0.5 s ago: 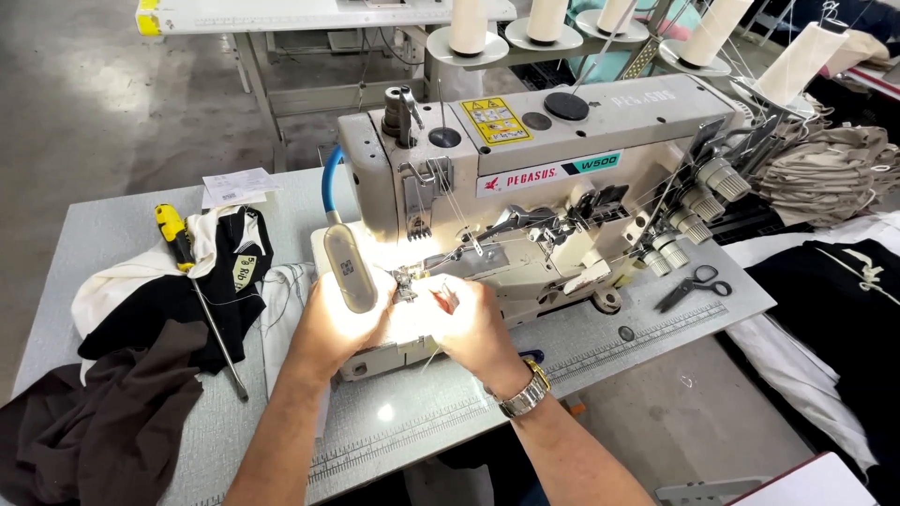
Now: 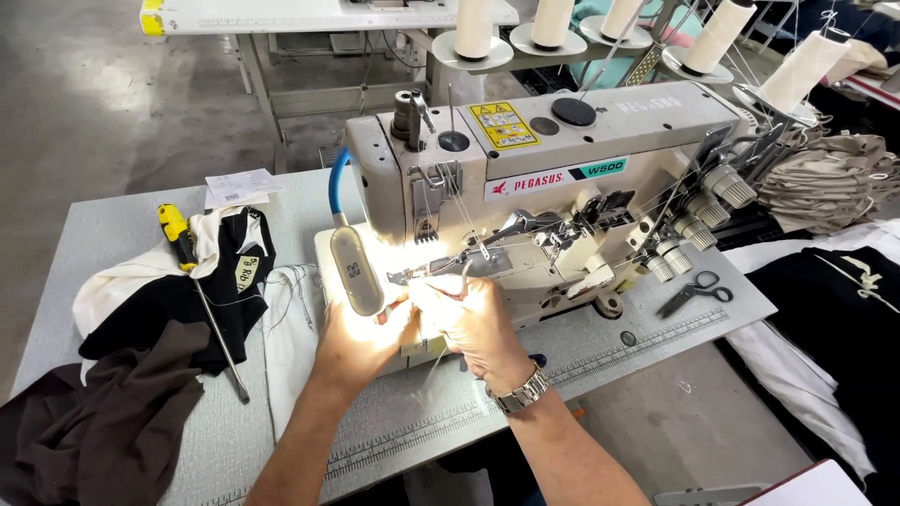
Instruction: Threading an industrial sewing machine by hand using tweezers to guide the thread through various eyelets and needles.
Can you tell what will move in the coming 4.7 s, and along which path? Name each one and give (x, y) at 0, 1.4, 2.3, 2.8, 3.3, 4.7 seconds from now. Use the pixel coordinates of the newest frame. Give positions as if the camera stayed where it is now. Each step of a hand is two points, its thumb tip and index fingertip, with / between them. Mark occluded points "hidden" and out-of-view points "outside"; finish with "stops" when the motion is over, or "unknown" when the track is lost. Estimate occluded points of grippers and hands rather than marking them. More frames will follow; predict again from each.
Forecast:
metal tweezers: (464, 278) (471, 280) (452, 337) (442, 328) hidden (478, 197)
white sewing thread: (435, 360) (430, 357) (408, 301) (408, 304) (421, 312) (412, 298)
left hand: (416, 305)/(411, 305) (400, 295)/(386, 270) (371, 300)/(367, 288) (387, 317)/(374, 333) (392, 309)/(378, 337) (418, 329)/(420, 328)
right hand: (418, 291)/(414, 290) (424, 282)/(414, 286) (428, 318)/(423, 296) (423, 305)/(421, 290) (447, 314)/(443, 312) (418, 199)/(425, 219)

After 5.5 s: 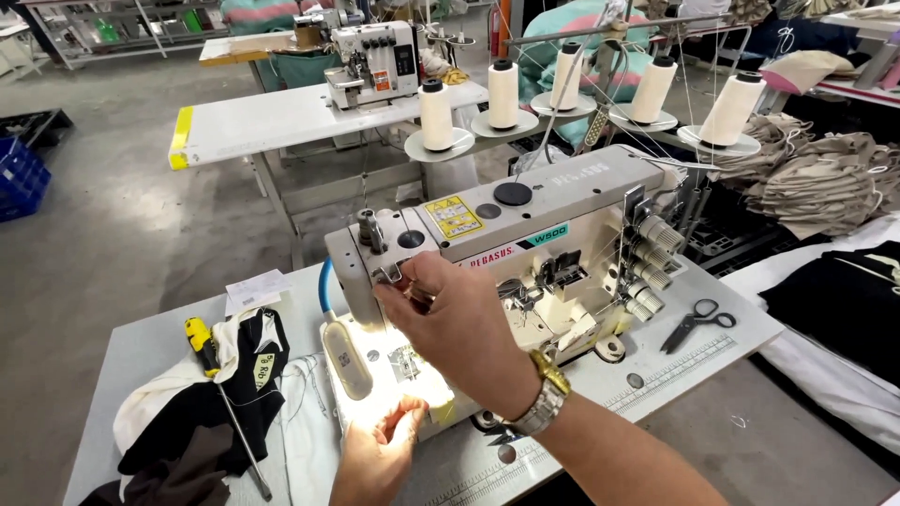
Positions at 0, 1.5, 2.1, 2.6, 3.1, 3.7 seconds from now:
metal tweezers: (419, 295) (451, 263) (431, 308) (476, 401) (485, 433) (615, 461)
white sewing thread: (406, 379) (413, 382) (417, 388) (432, 430) (434, 426) outside
left hand: (423, 410)/(432, 410) (424, 415)/(435, 416) (423, 423)/(433, 424) (433, 488)/(445, 490) outside (366, 364)/(370, 365)
right hand: (379, 296)/(406, 304) (393, 294)/(445, 309) (395, 299)/(414, 304) (444, 392)/(460, 407) (461, 440)/(443, 451) (560, 478)/(545, 490)

